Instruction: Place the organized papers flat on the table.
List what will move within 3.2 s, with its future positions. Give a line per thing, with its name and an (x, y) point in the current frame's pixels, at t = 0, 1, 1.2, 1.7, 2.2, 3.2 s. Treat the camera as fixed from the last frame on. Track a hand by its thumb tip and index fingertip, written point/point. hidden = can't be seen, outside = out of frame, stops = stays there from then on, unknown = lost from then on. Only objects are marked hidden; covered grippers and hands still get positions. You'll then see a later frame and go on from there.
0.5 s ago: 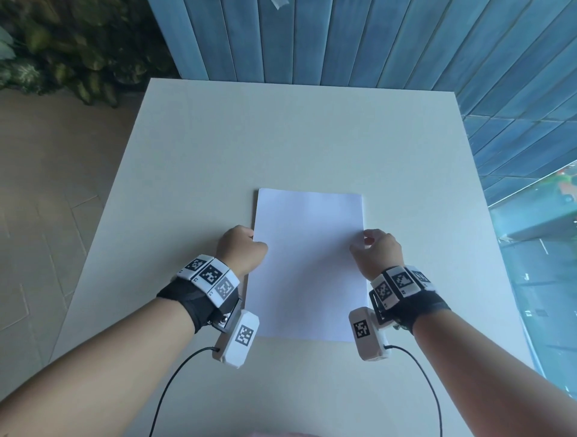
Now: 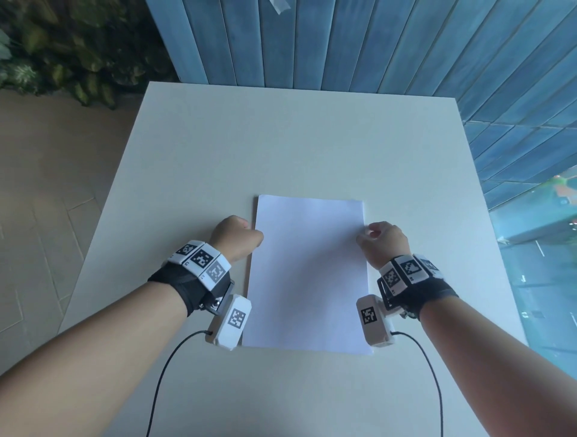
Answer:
left hand: (256, 243)/(245, 228) (249, 205)/(258, 187) (248, 199)/(265, 190) (252, 197)/(264, 192) (254, 301)/(240, 253) (260, 348)/(244, 308)
right hand: (364, 232)/(367, 226) (377, 213)/(361, 195) (376, 206)/(352, 196) (377, 206)/(354, 199) (351, 298)/(378, 261) (352, 352)/(368, 308)

